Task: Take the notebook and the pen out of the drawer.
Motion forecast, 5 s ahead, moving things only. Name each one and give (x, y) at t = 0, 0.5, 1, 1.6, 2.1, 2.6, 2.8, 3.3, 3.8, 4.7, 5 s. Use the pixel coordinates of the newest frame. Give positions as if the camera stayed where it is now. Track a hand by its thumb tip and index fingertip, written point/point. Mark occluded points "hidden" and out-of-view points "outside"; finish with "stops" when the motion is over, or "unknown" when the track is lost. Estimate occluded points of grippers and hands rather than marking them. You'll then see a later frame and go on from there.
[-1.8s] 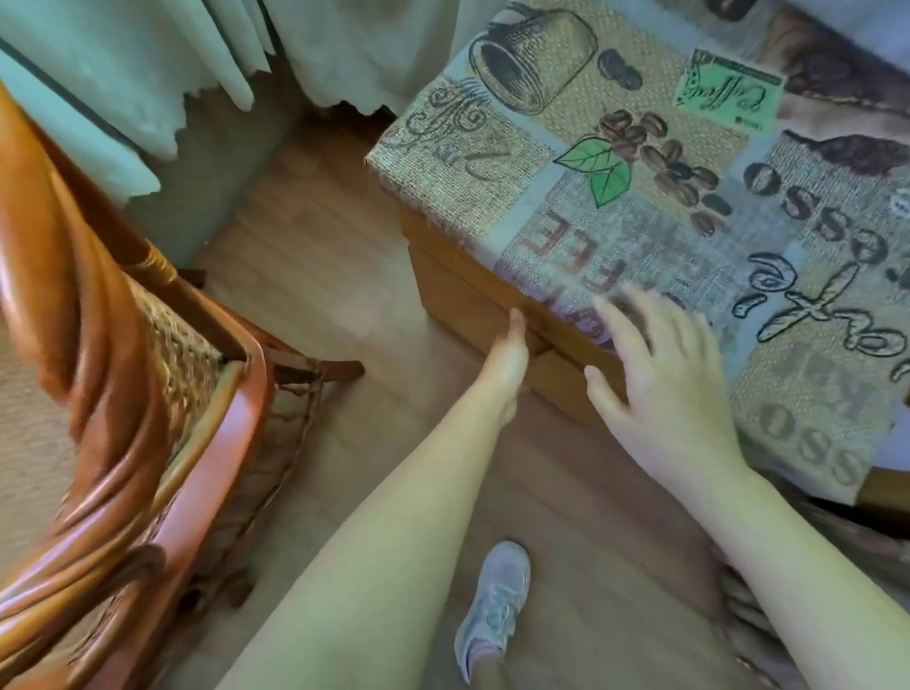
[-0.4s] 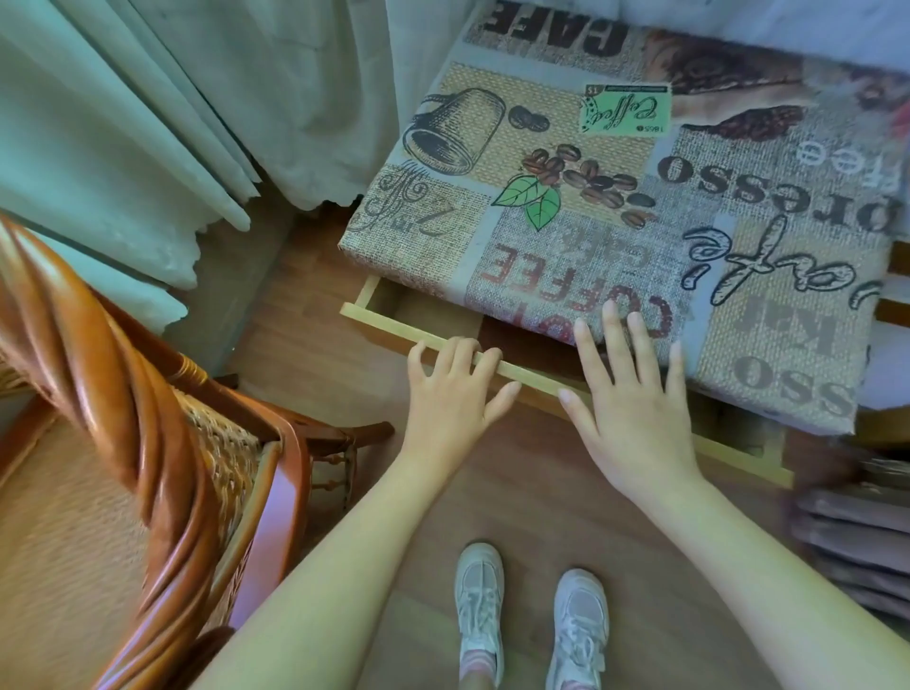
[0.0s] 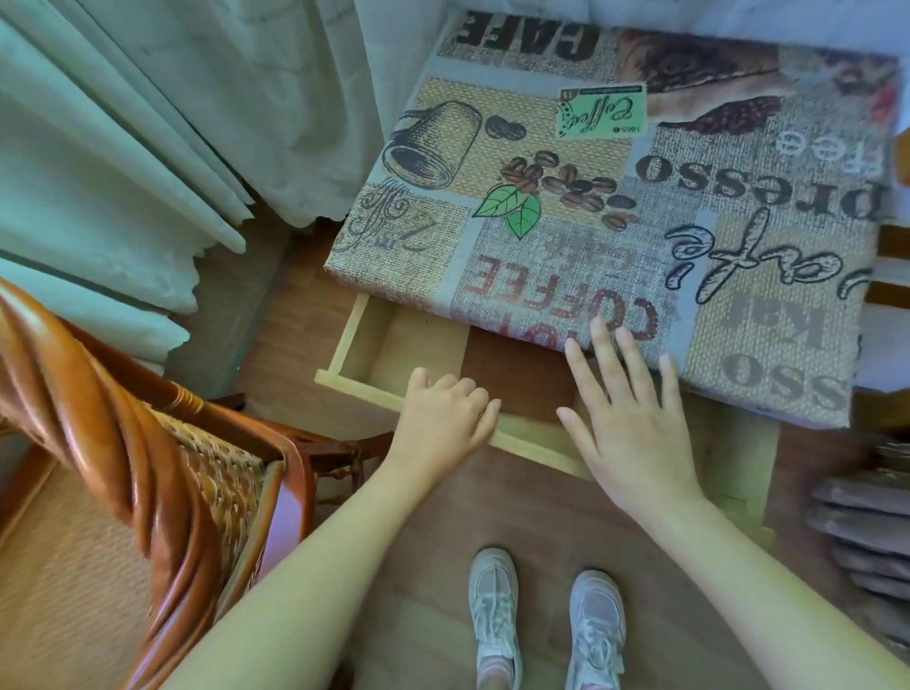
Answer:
wooden drawer: (540, 415) (545, 440) (539, 436) stops
brown notebook: (515, 377) (515, 377) (515, 377) (508, 380) (513, 392) (506, 412) (499, 424) (483, 421) (489, 406) (588, 200) (586, 201)
slim pale pen: hidden hidden (595, 416) (574, 416) (583, 433) (585, 458) (588, 472) (578, 453) (595, 446) (658, 234) (658, 238)
left hand: (488, 395)/(465, 418) (478, 466)/(454, 490) (512, 433)/(478, 364) (514, 435)/(473, 368) (494, 419)/(480, 370) (487, 426)/(475, 377) (478, 429)/(470, 378) (447, 437)/(429, 372) (441, 444)/(417, 344) (555, 230)/(518, 165) (563, 266)/(533, 200)
right hand: (568, 409)/(581, 342) (587, 425)/(589, 356) (590, 472)/(612, 407) (550, 426)/(577, 390) (563, 414)/(580, 395) (562, 441)/(576, 405) (566, 451)/(574, 420) (559, 422)/(570, 398) (567, 437)/(583, 381) (652, 204)/(704, 169) (606, 269)/(644, 210)

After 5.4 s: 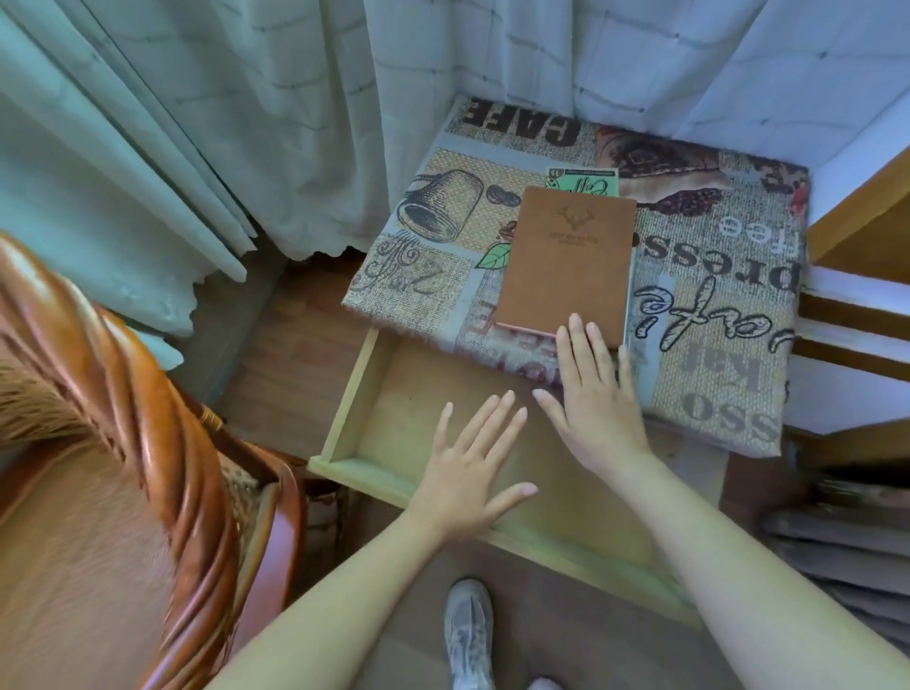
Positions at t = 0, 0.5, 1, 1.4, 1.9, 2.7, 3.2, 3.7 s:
wooden drawer: (526, 462) (511, 459) (531, 451) (537, 407) (546, 404) (539, 383) stops
brown notebook: (569, 263) (569, 263) (569, 263) (569, 263) (569, 263) (569, 263) (577, 262) (605, 240)
slim pale pen: (631, 292) (631, 292) (631, 292) (631, 292) (631, 292) (627, 298) (640, 297) (701, 298)
left hand: (533, 481)/(518, 409) (515, 565)/(518, 447) (521, 539)/(516, 423) (536, 445)/(541, 332) (543, 366)/(560, 312) (573, 276)/(522, 219) (547, 248)/(536, 223) (566, 227)/(559, 183)
right hand: (539, 389)/(570, 331) (537, 390)/(565, 331) (541, 387)/(569, 330) (547, 385)/(570, 334) (560, 376)/(584, 330) (637, 307)/(646, 265) (650, 299)/(651, 264) (708, 274)/(704, 259)

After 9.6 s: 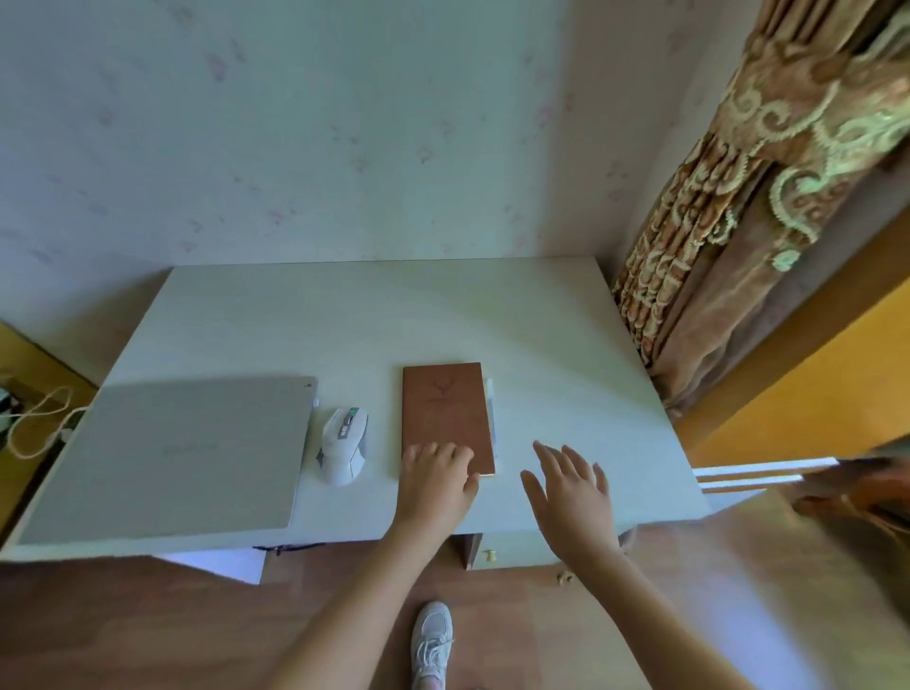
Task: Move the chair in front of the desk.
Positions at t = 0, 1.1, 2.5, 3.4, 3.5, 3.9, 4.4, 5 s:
left hand: (471, 482)/(467, 470) outside outside outside outside outside unknown
right hand: (528, 468)/(539, 438) outside outside outside outside unknown

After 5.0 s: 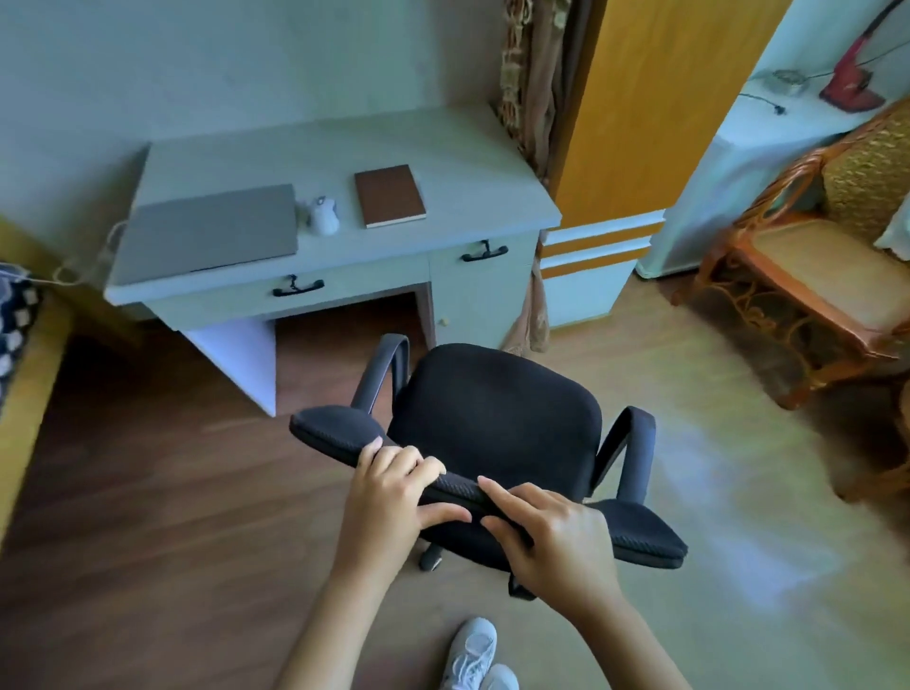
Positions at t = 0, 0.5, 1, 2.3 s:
black office chair: (488, 462) (390, 460) (332, 407) (317, 374)
left hand: (473, 499)/(433, 479) (360, 494)/(337, 487) (251, 400)/(255, 391) (228, 333)/(235, 325)
right hand: (488, 520)/(480, 483) (375, 489)/(361, 462) (282, 402)/(273, 378) (253, 344)/(250, 328)

